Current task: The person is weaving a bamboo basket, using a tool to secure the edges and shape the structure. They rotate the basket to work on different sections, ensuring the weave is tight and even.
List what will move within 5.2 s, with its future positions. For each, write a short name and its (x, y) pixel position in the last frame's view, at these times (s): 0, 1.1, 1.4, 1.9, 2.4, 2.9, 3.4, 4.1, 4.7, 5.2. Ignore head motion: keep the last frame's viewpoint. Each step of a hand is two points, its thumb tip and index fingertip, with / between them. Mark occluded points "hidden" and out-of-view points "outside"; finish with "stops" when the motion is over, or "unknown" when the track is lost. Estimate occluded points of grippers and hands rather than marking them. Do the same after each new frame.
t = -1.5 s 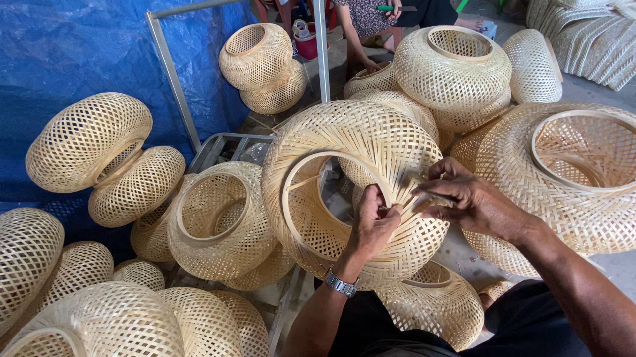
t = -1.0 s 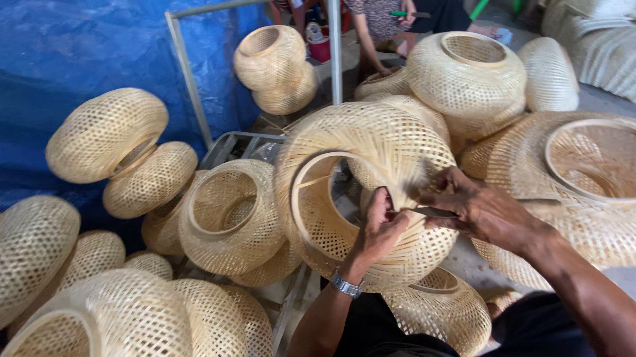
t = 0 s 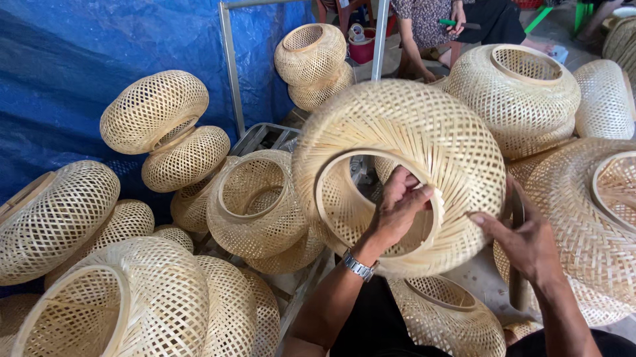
round woven bamboo basket: (397, 178) (375, 177) (375, 176) (375, 177) (369, 176) (371, 175) (372, 173) (357, 175) (356, 176) (344, 183)
knife with wooden handle: (518, 246) (481, 245) (482, 244) (482, 246) (496, 291) (472, 306) (463, 289) (440, 287) (435, 286) (435, 285)
left hand: (427, 190)/(427, 172) (412, 191)/(394, 162) (411, 193)/(393, 164) (424, 209)/(404, 171) (412, 200)/(401, 177) (421, 206)/(402, 181) (416, 198)/(400, 170) (409, 193)/(385, 168) (414, 195)/(385, 167) (416, 199)/(388, 175)
right hand: (475, 218)/(510, 177) (444, 208)/(478, 174) (446, 210)/(479, 174) (439, 208)/(481, 178) (509, 242)/(484, 240) (474, 267)/(459, 257) (457, 253)/(441, 239) (423, 237)/(414, 252) (421, 234)/(410, 242) (421, 230)/(414, 248)

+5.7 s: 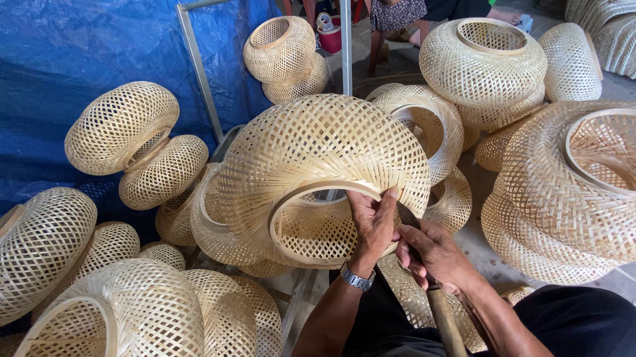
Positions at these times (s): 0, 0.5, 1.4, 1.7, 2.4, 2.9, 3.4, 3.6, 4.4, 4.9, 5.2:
round woven bamboo basket: (325, 180) (320, 182) (315, 184) (314, 185) (324, 182) (334, 181) (350, 183) (348, 181) (349, 180) (346, 181) (345, 182)
knife with wooden handle: (432, 285) (422, 276) (434, 274) (425, 273) (433, 257) (442, 273) (463, 244) (456, 242) (452, 250) stops
left hand: (395, 191)/(360, 166) (387, 188)/(357, 165) (374, 187)/(348, 169) (377, 190)/(347, 169) (379, 192)/(358, 167) (389, 194)/(373, 167) (391, 201)/(382, 176) (399, 215)/(379, 190) (389, 213)/(381, 189) (398, 216)/(387, 192) (402, 222)/(384, 189)
right hand: (407, 225)/(395, 240) (400, 230)/(397, 234) (404, 232)/(406, 246) (395, 233)/(392, 220) (405, 224)/(397, 240) (409, 237)/(407, 251) (427, 222)/(445, 176) (417, 225)/(438, 172) (415, 219)/(451, 177) (409, 221)/(446, 173) (409, 222)/(452, 176)

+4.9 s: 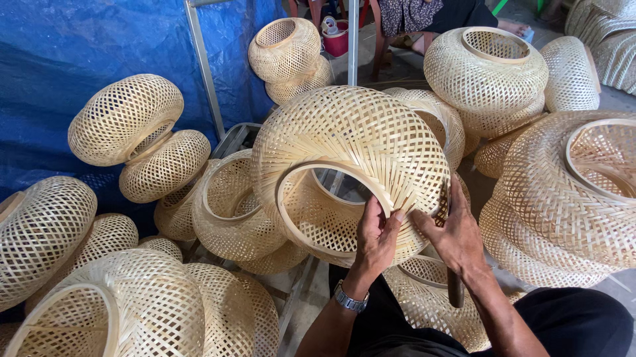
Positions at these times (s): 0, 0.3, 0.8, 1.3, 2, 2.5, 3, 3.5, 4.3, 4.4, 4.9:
round woven bamboo basket: (351, 177) (350, 177) (355, 177) (364, 175) (365, 169) (375, 174) (352, 162) (346, 165) (349, 167) (349, 167) (344, 172)
knife with wooden handle: (454, 248) (452, 248) (479, 226) (473, 198) (472, 194) (492, 226) (477, 239) (462, 275) (445, 260) (444, 259) (441, 265)
left hand: (402, 212)/(391, 188) (405, 217)/(389, 185) (402, 212)/(396, 187) (403, 204)/(400, 179) (407, 205)/(400, 171) (390, 178)/(394, 163) (385, 176)/(387, 163) (397, 189)/(387, 170) (409, 196)/(390, 170) (410, 197)/(390, 171) (416, 201)/(398, 177)
right hand: (412, 216)/(449, 171) (412, 218)/(454, 175) (435, 224)/(428, 206) (433, 225)/(413, 198) (428, 213)/(418, 189) (447, 207)/(468, 159) (466, 196)/(454, 184) (465, 225)/(440, 220) (431, 223)/(424, 224) (430, 223)/(424, 226) (429, 226)/(430, 228)

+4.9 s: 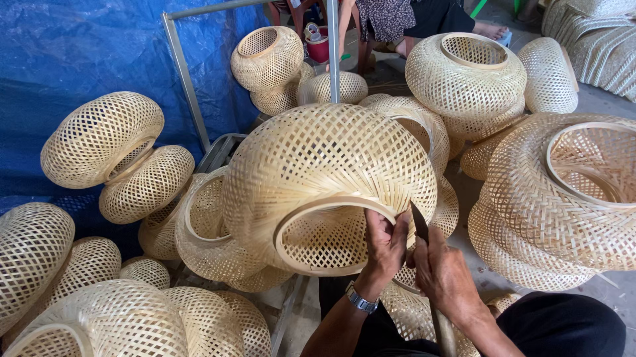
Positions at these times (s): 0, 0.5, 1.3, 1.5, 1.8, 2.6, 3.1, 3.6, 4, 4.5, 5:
round woven bamboo basket: (330, 188) (338, 185) (336, 187) (337, 186) (338, 187) (336, 189) (337, 187) (351, 189) (344, 188) (342, 188) (340, 185)
knife with wooden handle: (433, 283) (453, 284) (454, 260) (452, 258) (459, 254) (454, 223) (455, 222) (468, 235) (456, 247) (452, 252) (462, 267)
left hand: (405, 216)/(385, 192) (404, 215)/(392, 195) (391, 215)/(380, 194) (390, 217)/(383, 205) (390, 213)/(380, 195) (394, 215)/(385, 197) (402, 215)/(389, 192) (381, 202)/(383, 183) (391, 206)/(392, 190) (389, 198)/(386, 193) (395, 219)/(361, 179)
right hand: (419, 242)/(420, 244) (429, 241)/(419, 249) (425, 238)/(432, 242) (422, 236)/(425, 233) (436, 240)/(429, 232) (408, 204)/(435, 175) (415, 203)/(439, 179) (418, 218)/(459, 182) (430, 218)/(450, 206) (425, 228)/(444, 211) (459, 233)/(450, 230)

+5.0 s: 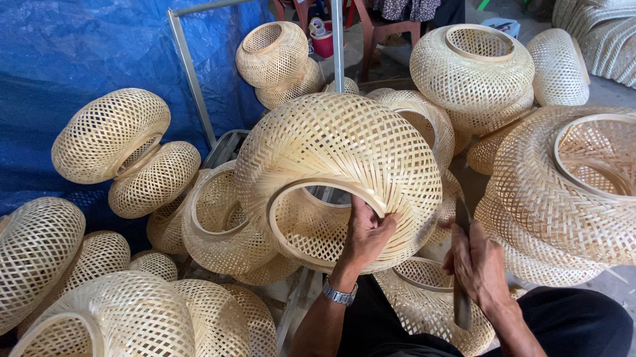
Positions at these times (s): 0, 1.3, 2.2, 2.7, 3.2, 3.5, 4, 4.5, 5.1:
round woven bamboo basket: (339, 182) (347, 182) (336, 189) (330, 192) (328, 193) (333, 191) (332, 190) (331, 189) (339, 192)
knife with wooden handle: (462, 263) (441, 286) (437, 286) (441, 286) (446, 289) (439, 269) (431, 274) (449, 248) (448, 264)
left hand: (394, 216)/(359, 176) (400, 216)/(394, 201) (406, 218)/(396, 203) (401, 217)/(395, 205) (399, 222)/(393, 209) (396, 225)/(388, 207) (386, 224)/(379, 203) (382, 214)/(380, 207) (395, 213)/(389, 202)
right hand: (459, 229)/(450, 226) (420, 252)/(417, 254) (418, 245)/(415, 254) (415, 242)/(404, 247) (418, 244)/(405, 251) (416, 239)/(403, 222) (410, 247)/(396, 239) (414, 227)/(444, 190) (423, 239)/(444, 211)

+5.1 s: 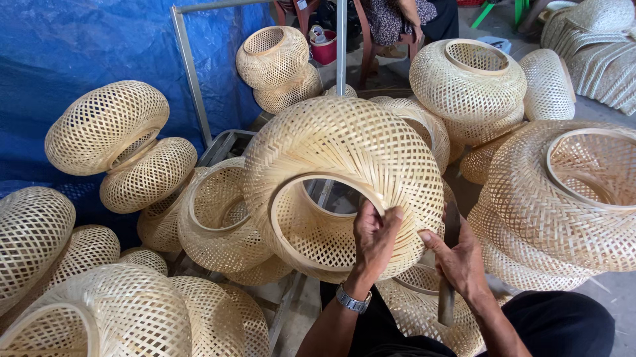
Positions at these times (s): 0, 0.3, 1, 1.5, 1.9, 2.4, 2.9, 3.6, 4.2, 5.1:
round woven bamboo basket: (344, 188) (343, 189) (341, 192) (341, 194) (341, 194) (340, 194) (343, 192) (347, 192) (360, 191) (354, 196)
knife with wooden handle: (448, 263) (463, 271) (451, 276) (462, 274) (464, 279) (462, 284) (447, 270) (462, 243) (469, 255) (461, 288)
left hand: (400, 210)/(394, 200) (405, 213)/(401, 207) (417, 215)/(415, 207) (414, 220)/(412, 208) (414, 219)/(413, 209) (411, 218)/(410, 208) (389, 216)/(395, 207) (399, 217)/(397, 206) (412, 219)/(392, 192) (424, 221)/(420, 208)
right hand: (424, 238)/(444, 212) (450, 236)/(440, 231) (430, 233)/(430, 242) (435, 230)/(423, 244) (436, 229)/(421, 244) (431, 234)/(420, 253) (423, 238)/(411, 233) (429, 224)/(452, 190) (443, 229)/(463, 205) (435, 247)/(429, 253)

